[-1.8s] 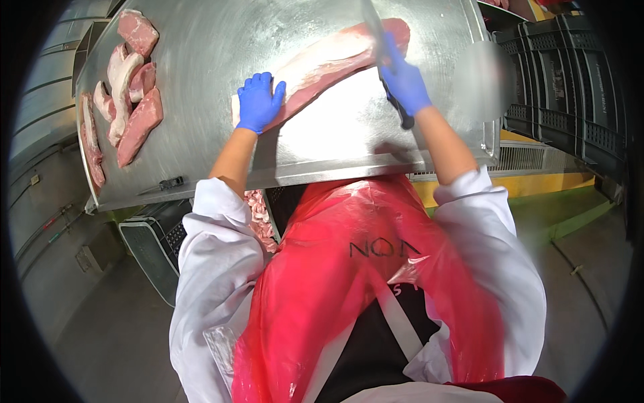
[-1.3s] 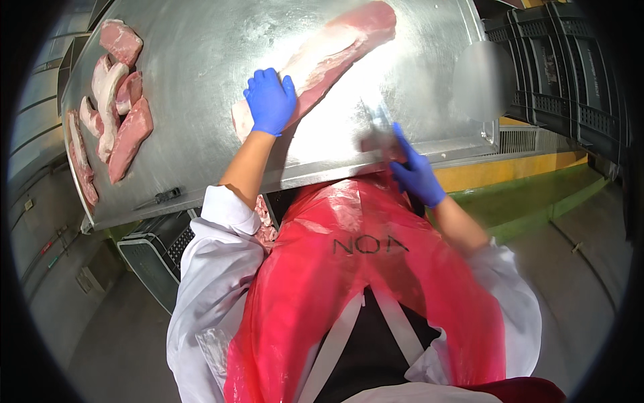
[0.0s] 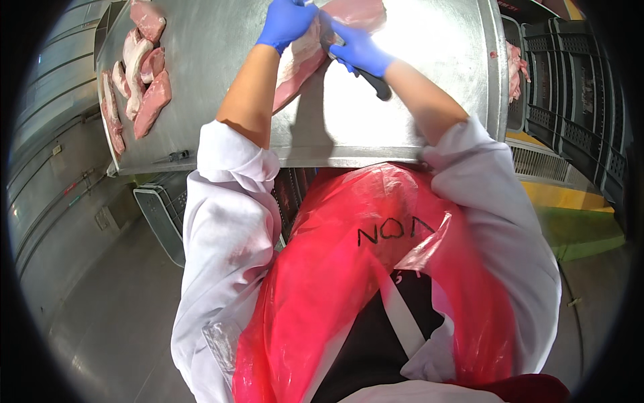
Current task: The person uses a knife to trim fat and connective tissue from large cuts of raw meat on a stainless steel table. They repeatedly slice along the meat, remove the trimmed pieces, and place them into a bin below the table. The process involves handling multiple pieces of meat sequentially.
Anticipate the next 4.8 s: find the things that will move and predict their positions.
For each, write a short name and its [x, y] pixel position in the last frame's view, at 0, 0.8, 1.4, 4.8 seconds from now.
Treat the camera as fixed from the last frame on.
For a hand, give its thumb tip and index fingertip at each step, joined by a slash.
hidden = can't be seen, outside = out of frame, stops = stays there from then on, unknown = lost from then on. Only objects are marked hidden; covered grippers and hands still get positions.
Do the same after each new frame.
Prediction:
large black-handled knife: [347, 58] [322, 64] [294, 69] [402, 99]
long pork loin: [314, 48] [301, 59] [285, 68] [297, 58]
wide strip of fat: [314, 25] [285, 35] [263, 53] [582, 45]
left hand: [311, 7]/[306, 9] outside/[267, 1] outside unknown
right hand: [335, 52]/[328, 21] [344, 76]/[322, 44] [304, 77]/[288, 52] [412, 131]/[412, 88]

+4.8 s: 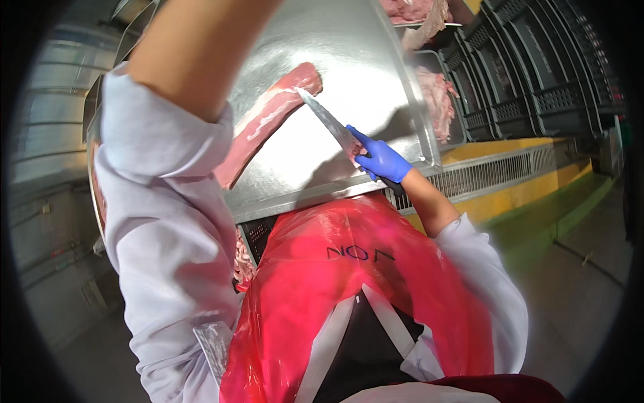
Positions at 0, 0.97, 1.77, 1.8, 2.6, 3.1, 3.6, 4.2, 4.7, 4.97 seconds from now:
large black-handled knife: [344, 138] [294, 69] [295, 100] [297, 102] [287, 102] [286, 135] [277, 127] [267, 142] [262, 158] [250, 152]
long pork loin: [264, 119] [269, 131] [277, 127] [279, 127] [284, 131] [277, 137] [277, 138] [267, 139] [258, 133] [256, 131]
long strip of fat: hidden hidden hidden hidden hidden [261, 119] [260, 115] [239, 123] [217, 136] [212, 139]
left hand: outside [259, 178]/[240, 152] [266, 173]/[246, 153] [267, 173]/[247, 153] [278, 99]/[276, 106] [265, 95]/[267, 101] [259, 88]/[260, 94] [229, 93]/[230, 96] [193, 104]/[193, 107] [185, 105]/[185, 109]
right hand: [357, 160]/[350, 128] [305, 77]/[289, 59] [297, 115]/[301, 89] [296, 117]/[301, 92] [285, 109]/[291, 85] [284, 135]/[284, 111] [268, 128]/[270, 104] [266, 147]/[259, 125] [275, 160]/[256, 141] [265, 159]/[245, 142]

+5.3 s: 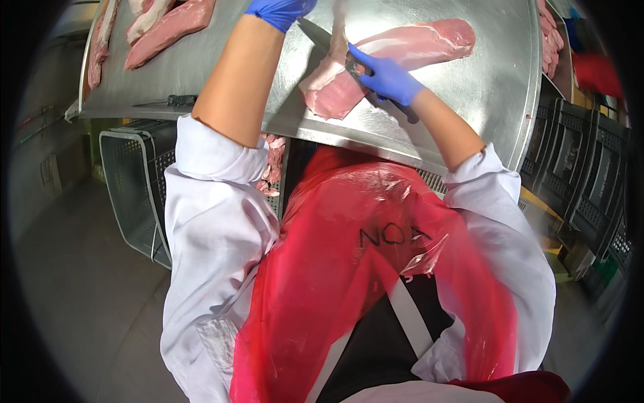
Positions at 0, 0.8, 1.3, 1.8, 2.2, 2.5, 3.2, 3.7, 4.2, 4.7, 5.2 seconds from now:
large black-handled knife: [354, 65] [325, 104] [356, 112] [421, 126] [517, 169] [519, 159] [476, 122] [495, 117] [517, 160] [525, 202] [448, 92]
long strip of fat: [338, 32] [251, 39] [488, 60] [597, 99] [471, 76] [494, 61] [454, 91] [407, 87] [557, 83] hidden hidden
small lean meat scrap: hidden hidden hidden hidden hidden hidden hidden [520, 111] [558, 142] [506, 109] [311, 123]
right hand: [373, 87]/[355, 54] [337, 103]/[325, 76] [370, 123]/[345, 91] [429, 152]/[415, 132] [513, 182]/[516, 163] [513, 175]/[519, 160] [486, 146]/[484, 125] [493, 135]/[497, 116] [518, 173]/[516, 157] [515, 215]/[510, 209] [455, 102]/[459, 73]

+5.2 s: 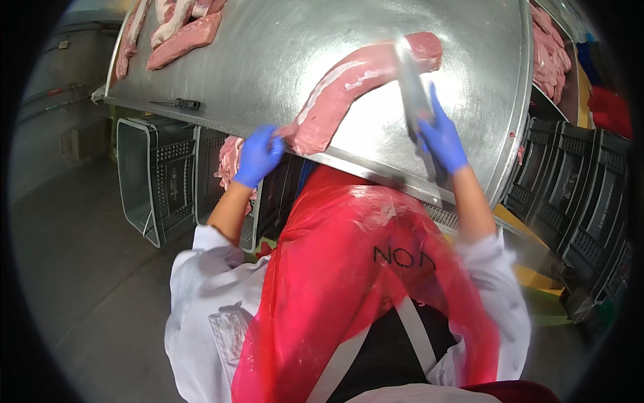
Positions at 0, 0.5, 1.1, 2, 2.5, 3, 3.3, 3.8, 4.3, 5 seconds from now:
large black-handled knife: [417, 109] [392, 106] [374, 132] [362, 126] [355, 111] [340, 113] [336, 111] [342, 141] [344, 152] [429, 51]
long pork loin: [352, 79] [352, 79] [352, 79] [353, 93] [349, 90] [346, 86] [342, 85] [315, 86] [269, 97] [358, 80]
small lean meat scrap: [285, 132] [229, 157] hidden hidden hidden hidden hidden hidden hidden hidden
thin strip of sinew: hidden hidden hidden hidden [338, 81] [331, 88] [327, 88] [309, 84] [252, 96] hidden
left hand: [281, 137]/[278, 130] [233, 162]/[223, 154] [252, 96]/[246, 83] [358, 67]/[357, 70] [360, 60]/[358, 62] [343, 48]/[343, 49] [336, 46]/[335, 47] [301, 44]/[303, 44] [237, 87]/[244, 80] [351, 54]/[342, 45]
right hand: [423, 118]/[431, 89] [394, 110]/[395, 80] [373, 151]/[386, 118] [360, 130]/[371, 101] [351, 110]/[363, 84] [340, 127]/[346, 95] [340, 126]/[342, 95] [357, 160]/[349, 126] [354, 161]/[337, 133] [428, 57]/[440, 35]

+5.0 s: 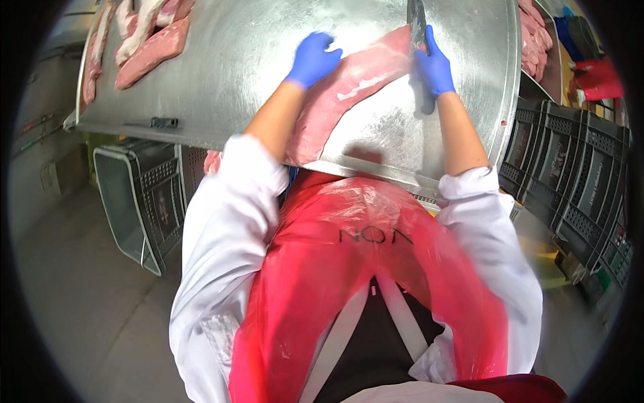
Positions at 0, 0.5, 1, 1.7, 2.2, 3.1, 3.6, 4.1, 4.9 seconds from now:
large black-handled knife: [419, 45] [411, 50] [399, 66] [402, 46] [390, 63] [458, 150] [441, 118] [391, 82] [410, 65]
long pork loin: [347, 86] [347, 86] [347, 86] [347, 86] [342, 80] [371, 60] [367, 54] [377, 42] [359, 65]
small fat scrap: hidden hidden [392, 49] [213, 136] [207, 127] stops
left hand: [337, 53]/[327, 42] [386, 48]/[381, 51] [391, 45]/[383, 47] [225, 136]/[216, 124] [327, 120]/[309, 85] [414, 5]/outside [369, 25]/outside [379, 4]/outside [322, 102]/[316, 88]
right hand: [419, 52]/[430, 28] [410, 59]/[420, 34] [405, 81]/[404, 52] [401, 48]/[407, 22] [382, 61]/[404, 37] [451, 174]/[470, 145] [440, 130]/[451, 106] [389, 91]/[402, 66] [418, 68]/[424, 38]

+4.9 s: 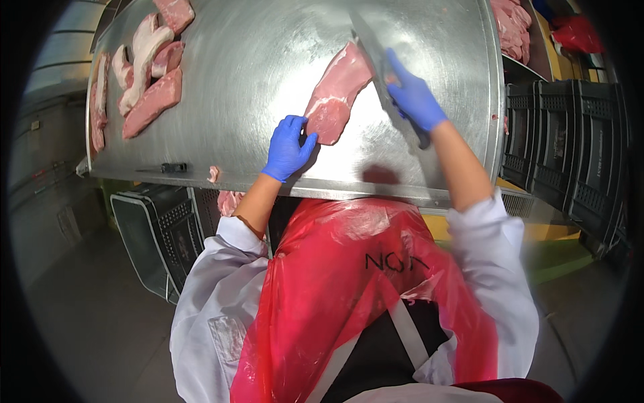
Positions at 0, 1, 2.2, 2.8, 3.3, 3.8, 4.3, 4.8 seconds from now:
large black-handled knife: [386, 81] [407, 90] [417, 150] [353, 79] [348, 80] [412, 110] [441, 140] [456, 142]
small meat sliver: hidden hidden hidden hidden [321, 65] [243, 72] hidden hidden
left hand: [312, 134]/[305, 122] [340, 52]/[328, 50] [285, 84]/[286, 75] [326, 60]/[324, 63] [316, 59]/[314, 61] [224, 91]/[223, 89] [338, 112]/[313, 85] [422, 1]/outside
right hand: [394, 82]/[394, 50] [407, 104]/[413, 70] [424, 162]/[417, 125] [357, 78]/[351, 54] [354, 85]/[347, 62] [419, 129]/[417, 90] [446, 158]/[453, 124] [458, 161]/[469, 133]

